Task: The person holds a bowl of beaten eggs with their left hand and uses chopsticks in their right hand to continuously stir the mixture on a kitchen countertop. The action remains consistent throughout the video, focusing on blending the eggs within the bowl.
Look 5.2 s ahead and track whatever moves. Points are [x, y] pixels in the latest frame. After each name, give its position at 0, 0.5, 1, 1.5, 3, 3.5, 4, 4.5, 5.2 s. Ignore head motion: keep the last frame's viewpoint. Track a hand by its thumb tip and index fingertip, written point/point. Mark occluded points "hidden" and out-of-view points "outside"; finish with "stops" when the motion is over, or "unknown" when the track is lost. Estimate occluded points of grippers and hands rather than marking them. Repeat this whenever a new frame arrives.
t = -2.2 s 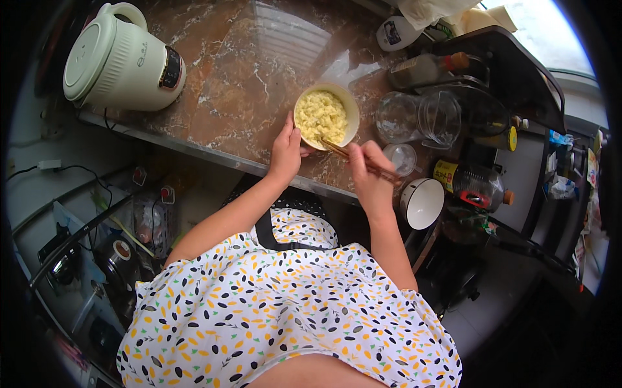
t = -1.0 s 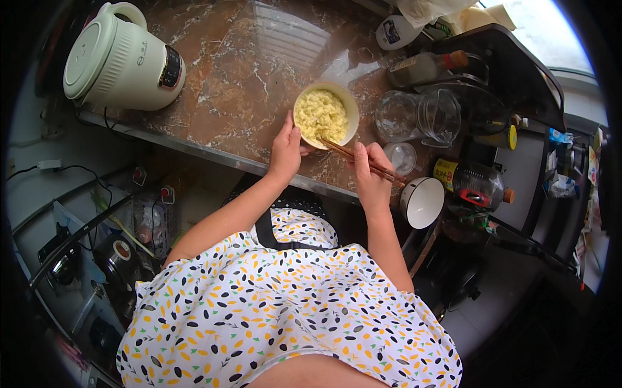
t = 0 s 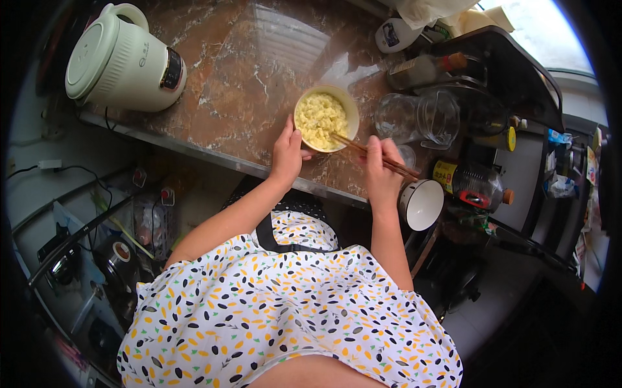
pair of brown wooden chopsticks: [374, 156] [382, 151] [372, 146] [355, 148] [356, 155] [349, 162] [360, 161] [349, 164] [350, 164]
left hand: [297, 130]/[292, 116] [306, 134]/[296, 121] [306, 135]/[302, 119] [297, 129]/[304, 122] [296, 129]/[304, 122] [296, 130]/[303, 124] [297, 130]/[306, 126] [298, 131]/[309, 129] [300, 130]/[312, 130]
right hand: [372, 138]/[370, 155] [377, 134]/[376, 151] [369, 132]/[367, 145] [353, 138]/[347, 150] [360, 140]/[353, 156] [353, 148]/[350, 163] [357, 145]/[354, 160] [350, 149]/[345, 162] [351, 144]/[342, 155]

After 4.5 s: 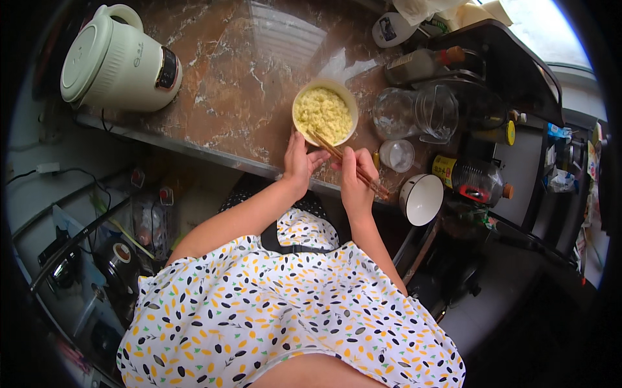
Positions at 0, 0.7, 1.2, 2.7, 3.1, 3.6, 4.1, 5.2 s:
pair of brown wooden chopsticks: [349, 163] [350, 163] [345, 169] [360, 156] [366, 160] [360, 164] [368, 147] [358, 131]
right hand: [350, 148]/[344, 161] [350, 144]/[341, 154] [342, 153]/[337, 163] [359, 139]/[353, 149] [369, 143]/[359, 150] [362, 147]/[355, 158] [369, 131]/[360, 141] [360, 120]/[351, 127]

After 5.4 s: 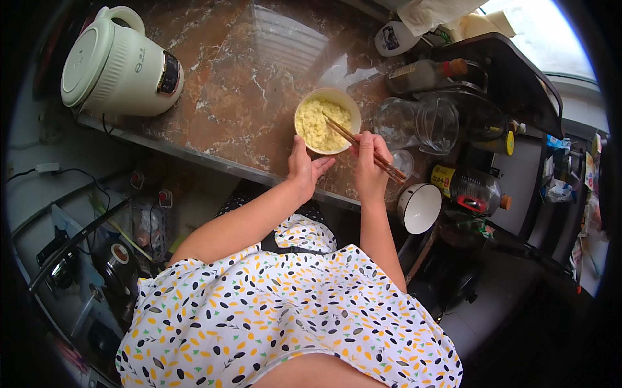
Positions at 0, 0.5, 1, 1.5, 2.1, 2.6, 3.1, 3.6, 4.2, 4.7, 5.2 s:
pair of brown wooden chopsticks: [365, 149] [351, 137] [345, 136] [355, 140] [348, 156] [349, 164] [355, 160] [344, 167] [349, 159] [338, 168] [358, 159]
right hand: [366, 134]/[356, 142] [349, 122]/[342, 129] [346, 121]/[340, 131] [353, 125]/[344, 131] [344, 135]/[339, 146] [345, 148]/[340, 158] [353, 144]/[341, 153] [342, 151]/[336, 159] [344, 147]/[339, 157] [338, 154]/[333, 159] [351, 142]/[345, 152]

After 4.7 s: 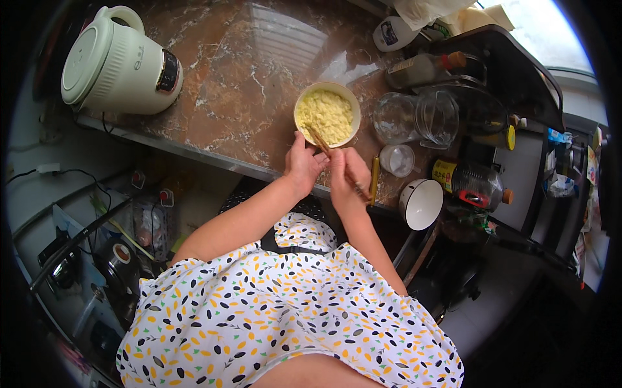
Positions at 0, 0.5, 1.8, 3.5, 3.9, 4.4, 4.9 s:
pair of brown wooden chopsticks: [338, 163] [359, 154] [341, 163] [357, 169] [359, 171] [366, 161] [357, 163]
left hand: [296, 129]/[320, 130] [297, 128]/[319, 129] [302, 131]/[322, 130] [295, 120]/[322, 117] stops
right hand: [338, 149]/[333, 154] [351, 137]/[345, 147] [337, 144]/[335, 154] [354, 153]/[344, 160] [358, 154]/[351, 166] [364, 144]/[354, 153] [357, 149]/[347, 155]

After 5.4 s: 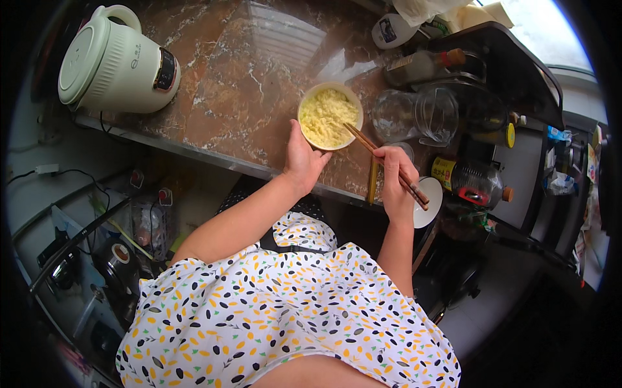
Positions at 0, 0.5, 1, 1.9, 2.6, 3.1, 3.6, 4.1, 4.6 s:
pair of brown wooden chopsticks: [386, 164] [355, 153] [361, 147] [360, 137] [357, 137] [352, 136] [352, 147] [347, 142] [362, 142]
right hand: [385, 152]/[378, 152] [344, 143]/[346, 143] [353, 136]/[356, 139] [352, 131]/[356, 132] [356, 124]/[356, 130] [351, 124]/[351, 131] [351, 133]/[350, 140] [345, 130]/[346, 139] [359, 128]/[360, 138]

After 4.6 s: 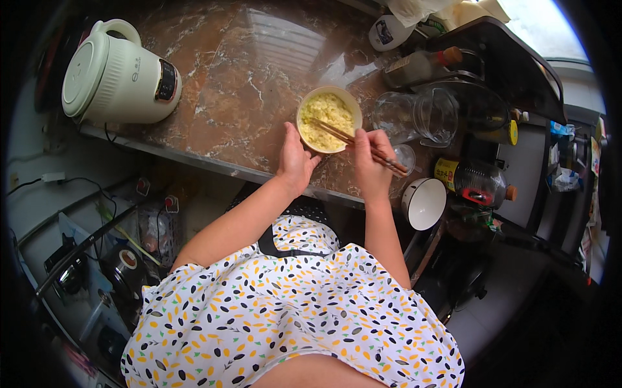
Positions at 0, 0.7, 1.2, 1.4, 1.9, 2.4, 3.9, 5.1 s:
pair of brown wooden chopsticks: [361, 146] [395, 145] [380, 137] [368, 154] [379, 151] [364, 151] [369, 150] [379, 154]
right hand: [357, 132]/[358, 143] [388, 137]/[393, 144] [378, 123]/[376, 130] [358, 142]/[359, 147] [373, 136]/[372, 144] [357, 137]/[356, 144] [363, 139]/[363, 145] [372, 139]/[373, 146]

